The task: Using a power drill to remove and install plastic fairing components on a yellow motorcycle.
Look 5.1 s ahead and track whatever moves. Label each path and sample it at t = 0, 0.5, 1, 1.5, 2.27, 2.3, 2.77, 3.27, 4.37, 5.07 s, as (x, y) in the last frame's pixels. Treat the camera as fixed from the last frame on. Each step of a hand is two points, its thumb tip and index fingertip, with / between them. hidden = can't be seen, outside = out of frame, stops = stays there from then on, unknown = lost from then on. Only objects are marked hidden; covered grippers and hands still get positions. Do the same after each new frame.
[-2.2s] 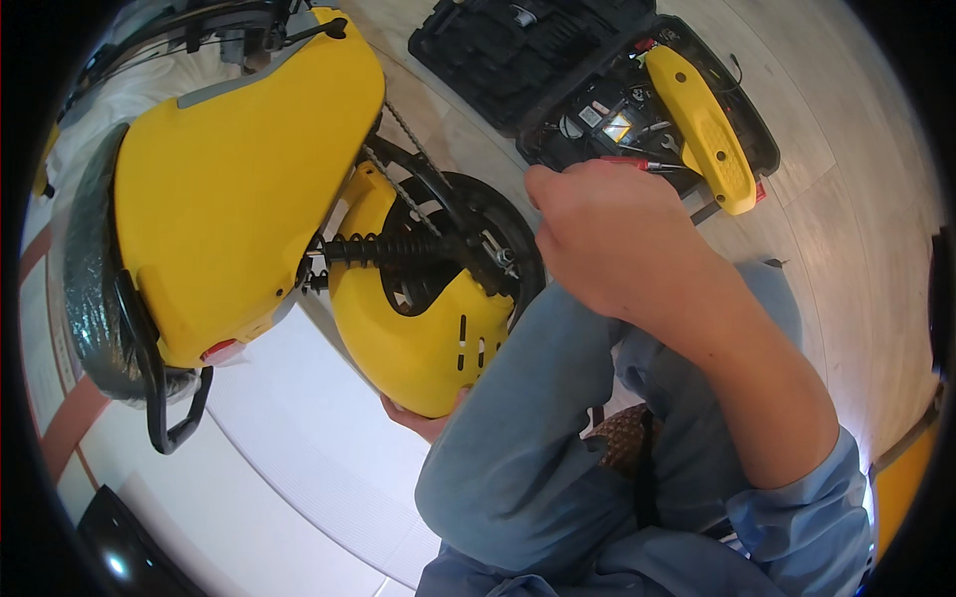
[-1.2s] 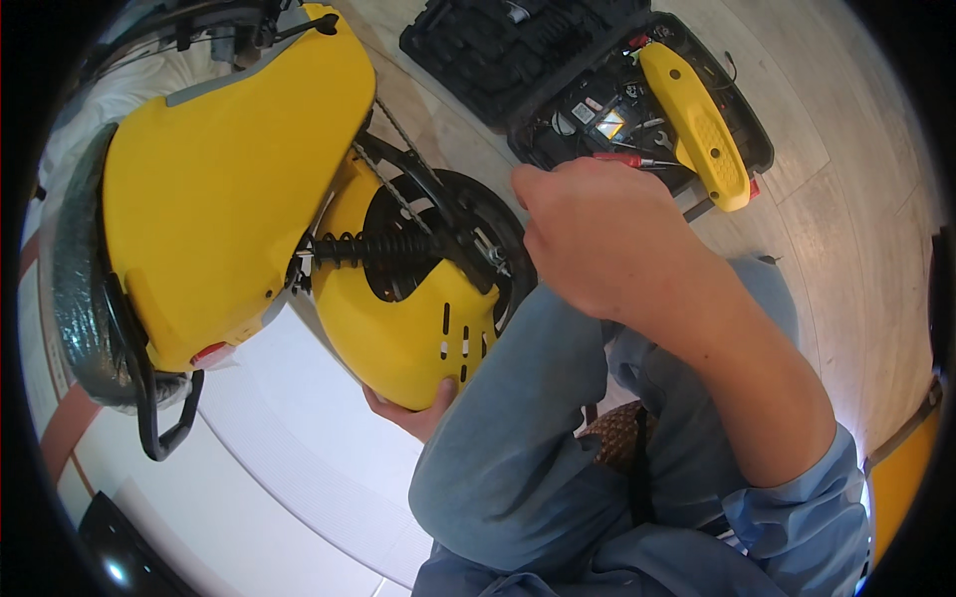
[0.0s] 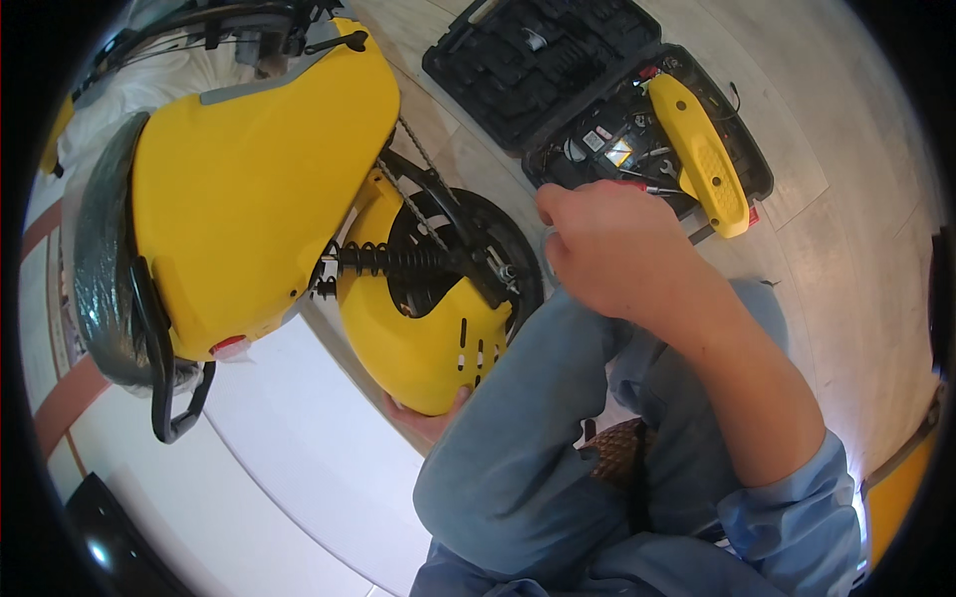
yellow curved plastic rear fender: (412, 349) (413, 354) (409, 382) (409, 382) (437, 330) (437, 324) (461, 325) (409, 440) (365, 349) (406, 315)
black cordless power drill: hidden hidden hidden (701, 297) (758, 289) (758, 286) (777, 312) (781, 305) (375, 435) (379, 354)
left hand: (455, 376)/(388, 372) (473, 372)/(406, 370) (434, 380)/(408, 369) (331, 535)/(360, 531) (415, 326)/(359, 319) (419, 309)/(361, 306) (437, 297)/(371, 291) (398, 432)/(344, 436) (354, 364)/(354, 368) (402, 331)/(403, 327)
right hand: (564, 235)/(570, 222) (584, 225)/(586, 211) (655, 89)/(648, 129) (707, 311)/(729, 301) (743, 316)/(769, 301) (747, 317)/(773, 301) (767, 347)/(794, 322) (771, 337)/(791, 317) (408, 460)/(380, 416) (407, 404)/(403, 358)

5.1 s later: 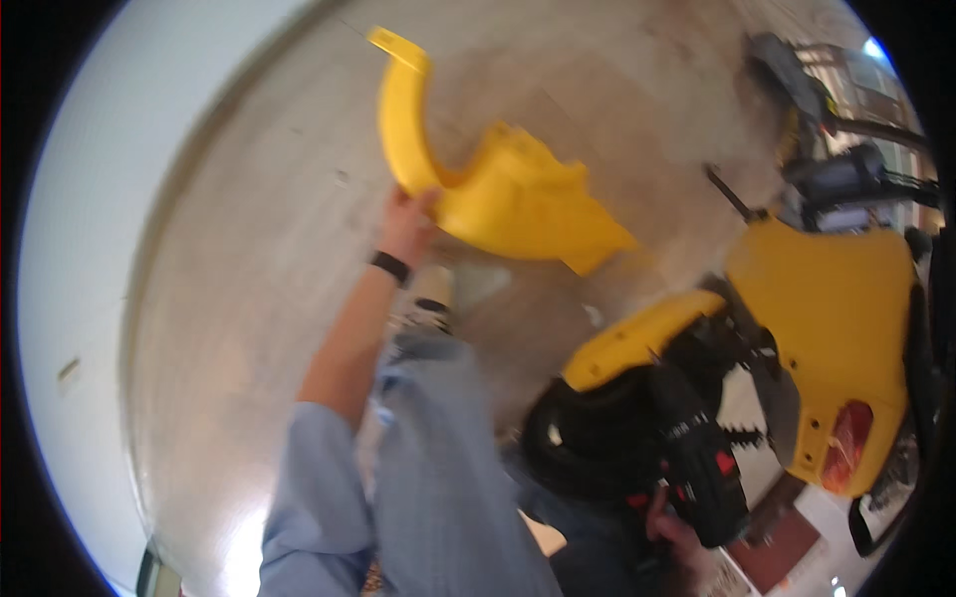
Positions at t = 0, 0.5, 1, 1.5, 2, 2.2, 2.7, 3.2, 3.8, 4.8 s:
black cordless power drill: (695, 470) (707, 291) (621, 267) (613, 256) (621, 254) (618, 251) (618, 250) (616, 249) (608, 248) (599, 252)
left hand: (442, 188)/(432, 173) (582, 290)/(583, 293) (572, 300)/(587, 272) (620, 310)/(616, 277) (626, 310)/(622, 273) (624, 303)/(620, 273) (629, 302)/(624, 270) (624, 303)/(619, 269) (622, 300)/(618, 271) (618, 302)/(611, 273)
right hand: (654, 519)/(668, 472) (701, 364)/(686, 320) (657, 308)/(664, 305) (655, 268)/(643, 224) (662, 270)/(657, 227) (659, 267)/(650, 223) (661, 260)/(651, 218) (655, 259)/(648, 219) (650, 254)/(644, 226) (643, 248)/(635, 224)

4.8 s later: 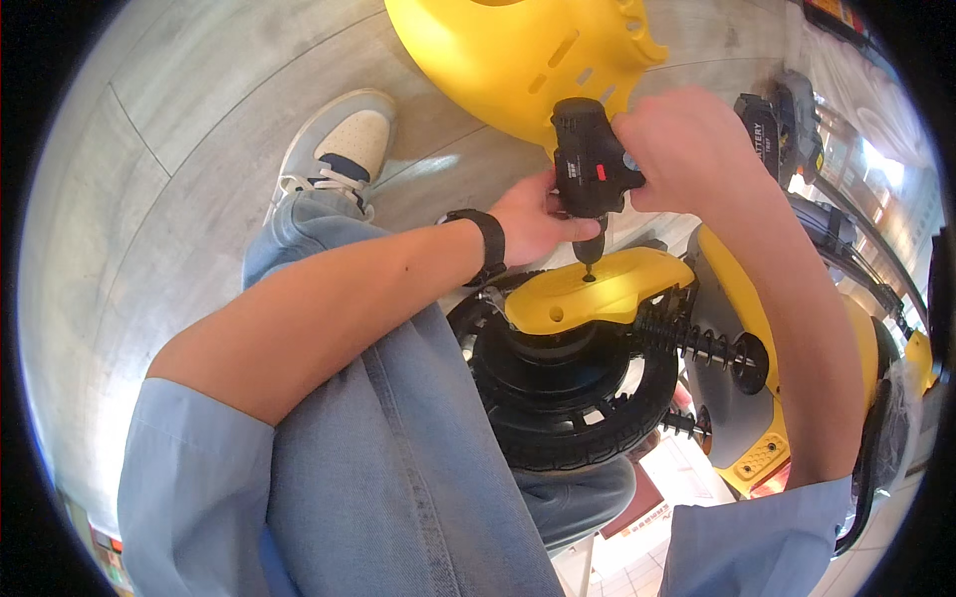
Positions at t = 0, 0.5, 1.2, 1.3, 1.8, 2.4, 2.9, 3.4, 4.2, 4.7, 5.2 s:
black cordless power drill: (593, 164) (590, 163) (598, 160) (597, 160) (601, 159) (613, 126) (609, 135) (600, 195) (576, 196) (571, 198) (565, 198)
left hand: (593, 231)/(587, 192) (592, 229)/(587, 190) (597, 224)/(591, 191) (598, 225)/(589, 190) (599, 232)/(582, 193) (537, 257)/(553, 236) (499, 102)/(504, 95) (572, 258)/(594, 189) (559, 254)/(569, 199) (556, 255)/(568, 201) (551, 255)/(562, 200)
right hand: (657, 185)/(662, 156) (651, 184)/(658, 155) (655, 181)/(663, 148) (655, 182)/(663, 150) (659, 183)/(662, 148) (665, 164)/(674, 116) (667, 173)/(682, 126) (662, 240)/(667, 182) (647, 229)/(647, 187) (641, 223)/(642, 185) (631, 221)/(637, 186)

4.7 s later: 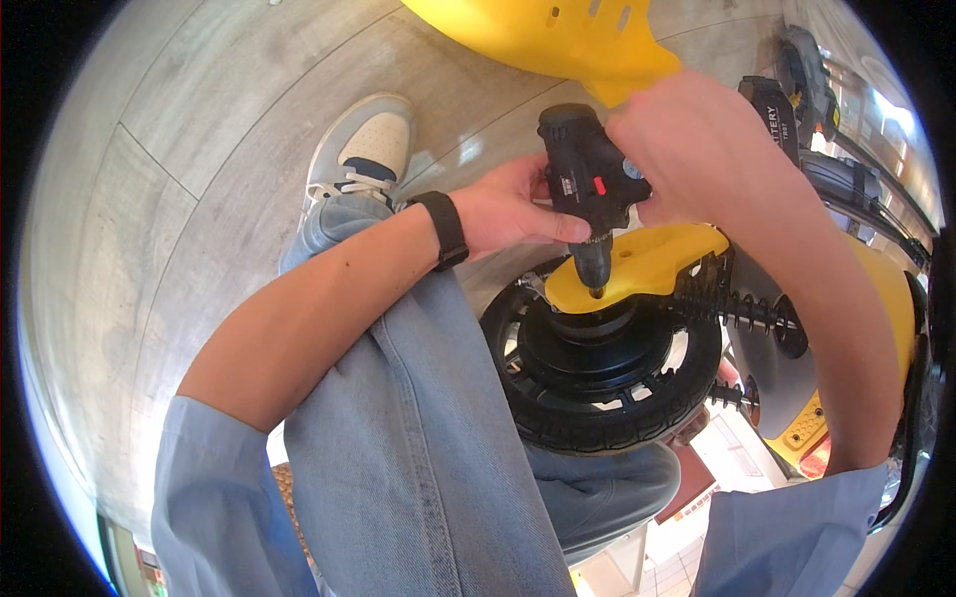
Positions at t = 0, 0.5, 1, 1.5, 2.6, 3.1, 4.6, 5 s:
black cordless power drill: (592, 175) (586, 176) (582, 173) (584, 169) (587, 172) (577, 175) outside outside
right hand: (664, 191)/(659, 154) (654, 190)/(655, 155) (649, 198)/(655, 160) (653, 189)/(654, 153) (653, 192)/(656, 158) (653, 195)/(650, 156) outside outside

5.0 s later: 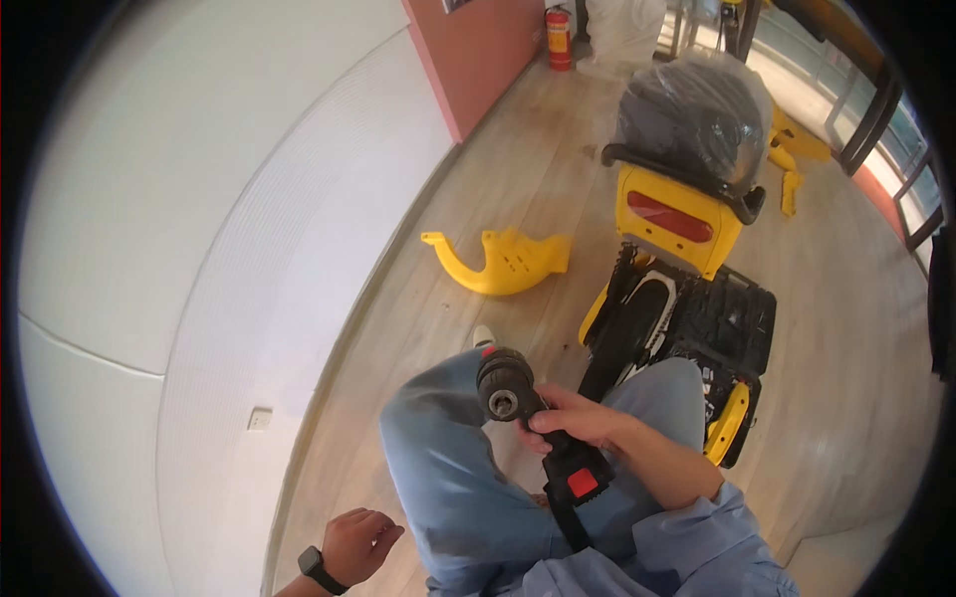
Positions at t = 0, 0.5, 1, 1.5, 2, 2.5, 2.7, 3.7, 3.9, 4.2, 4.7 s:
black cordless power drill: (523, 403) (527, 427) (544, 431) (534, 438) (539, 442) (550, 446) (541, 436) (623, 325) (614, 330) (598, 378) (569, 353)
left hand: (402, 533)/(392, 530) (526, 491)/(502, 470) (542, 489)/(534, 477) (530, 504)/(516, 493) (521, 492)/(523, 477) (512, 463)/(524, 454) (424, 432)/(449, 446) unknown
right hand: (530, 426)/(520, 426) (537, 453)/(529, 445) (554, 460)/(543, 451) (545, 466)/(536, 455) (549, 469)/(533, 463) (552, 470)/(538, 472) (552, 465)/(532, 466) (596, 352)/(594, 347) (604, 366)/(596, 358) (588, 408)/(588, 392) (554, 373)/(564, 366)

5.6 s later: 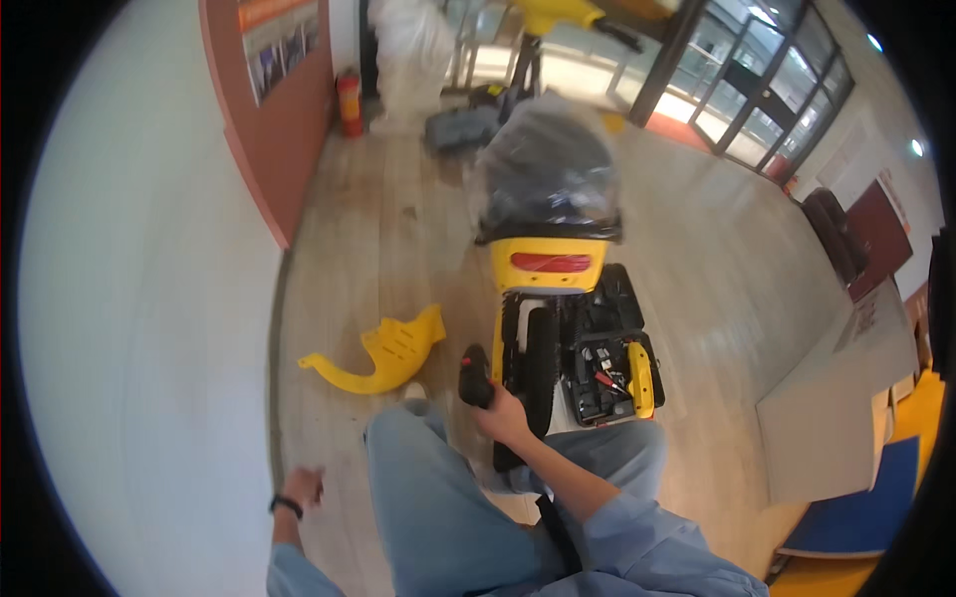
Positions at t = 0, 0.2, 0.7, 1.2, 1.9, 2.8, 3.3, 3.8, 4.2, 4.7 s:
black cordless power drill: (476, 381) (436, 346) (444, 349) (453, 349) (458, 347) (461, 343) (457, 343) stops
left hand: (331, 505)/(325, 513) (412, 391)/(414, 391) (447, 362)/(451, 354) (457, 364)/(457, 361) stops
right hand: (465, 410)/(479, 390) (428, 376)/(453, 351) (433, 396)/(454, 359) (622, 427)/(638, 400) (653, 418)/(677, 396) (643, 405)/(673, 389) (644, 406)/(666, 383) (643, 409)/(666, 386) (646, 414)/(666, 390) (647, 418)/(675, 398)

